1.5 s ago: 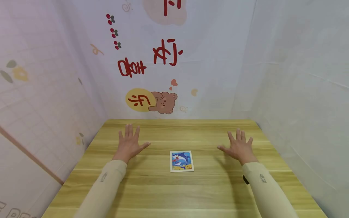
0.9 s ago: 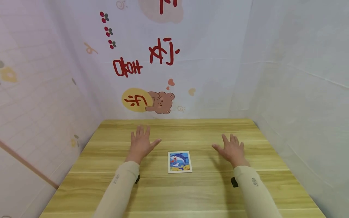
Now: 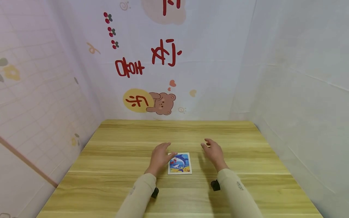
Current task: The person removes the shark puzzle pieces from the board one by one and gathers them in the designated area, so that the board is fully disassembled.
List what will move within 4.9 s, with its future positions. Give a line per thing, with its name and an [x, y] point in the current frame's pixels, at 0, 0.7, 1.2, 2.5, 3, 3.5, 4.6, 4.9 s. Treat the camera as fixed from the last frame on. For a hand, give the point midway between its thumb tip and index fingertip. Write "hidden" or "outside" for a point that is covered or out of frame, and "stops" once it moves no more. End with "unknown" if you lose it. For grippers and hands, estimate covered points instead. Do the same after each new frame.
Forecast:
left hand: [173, 149] [180, 157] [181, 160] stops
right hand: [204, 143] [189, 153] [186, 157] stops

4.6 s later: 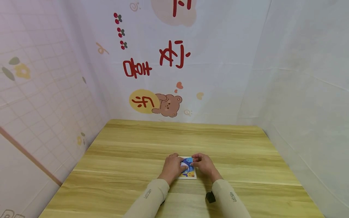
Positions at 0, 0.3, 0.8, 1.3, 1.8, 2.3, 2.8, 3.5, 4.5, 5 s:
light blue corner puzzle piece: [190, 160] [190, 160] [197, 157] [214, 158] [225, 160] [229, 161] stops
right hand: [192, 162] [192, 162] [200, 158] [217, 160] [228, 162] [232, 163] [232, 164] [232, 164] [233, 163] [231, 160]

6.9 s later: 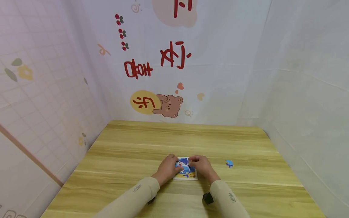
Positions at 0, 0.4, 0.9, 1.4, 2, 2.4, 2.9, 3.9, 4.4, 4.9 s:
dark blue edge puzzle piece: [185, 161] [185, 161] [185, 161] [186, 161] [192, 158] [198, 158] [206, 159] [215, 161] [214, 162] hidden
right hand: [188, 163] [188, 163] [188, 163] [190, 162] [196, 160] [202, 160] [211, 161] [219, 163] [219, 161] [200, 160]

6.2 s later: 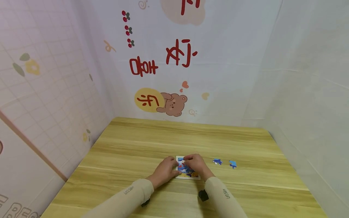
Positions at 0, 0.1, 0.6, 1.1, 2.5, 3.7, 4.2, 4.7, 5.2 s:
blue and white corner puzzle piece: [181, 160] [181, 160] [181, 160] [181, 160] [188, 156] [203, 160] stops
right hand: [184, 162] [184, 162] [183, 161] [183, 161] [190, 157] [206, 160] stops

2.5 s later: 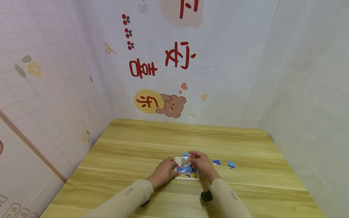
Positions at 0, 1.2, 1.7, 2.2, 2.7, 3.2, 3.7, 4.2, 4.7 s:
blue and white corner puzzle piece: [187, 156] [202, 160] stops
left hand: [178, 172] [178, 172] [179, 173] [178, 173] [178, 173] [178, 173] [178, 171] [183, 170] [185, 172]
right hand: [189, 157] [205, 161] [206, 161] [205, 161] [205, 162] [206, 161] [197, 165] [196, 168] [195, 169]

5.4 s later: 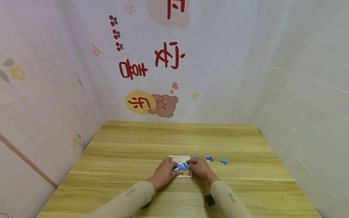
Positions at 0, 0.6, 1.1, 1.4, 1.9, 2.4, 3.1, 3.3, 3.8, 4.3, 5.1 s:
blue striped edge puzzle piece: [187, 167] [186, 166] [186, 167] [186, 166] [189, 166] [202, 168] [222, 169] [226, 170] [226, 170] [226, 171] hidden
right hand: [188, 167] [187, 168] [187, 168] [187, 167] [191, 166] [204, 168] [226, 169] [229, 171] [229, 170] [229, 169] [203, 162]

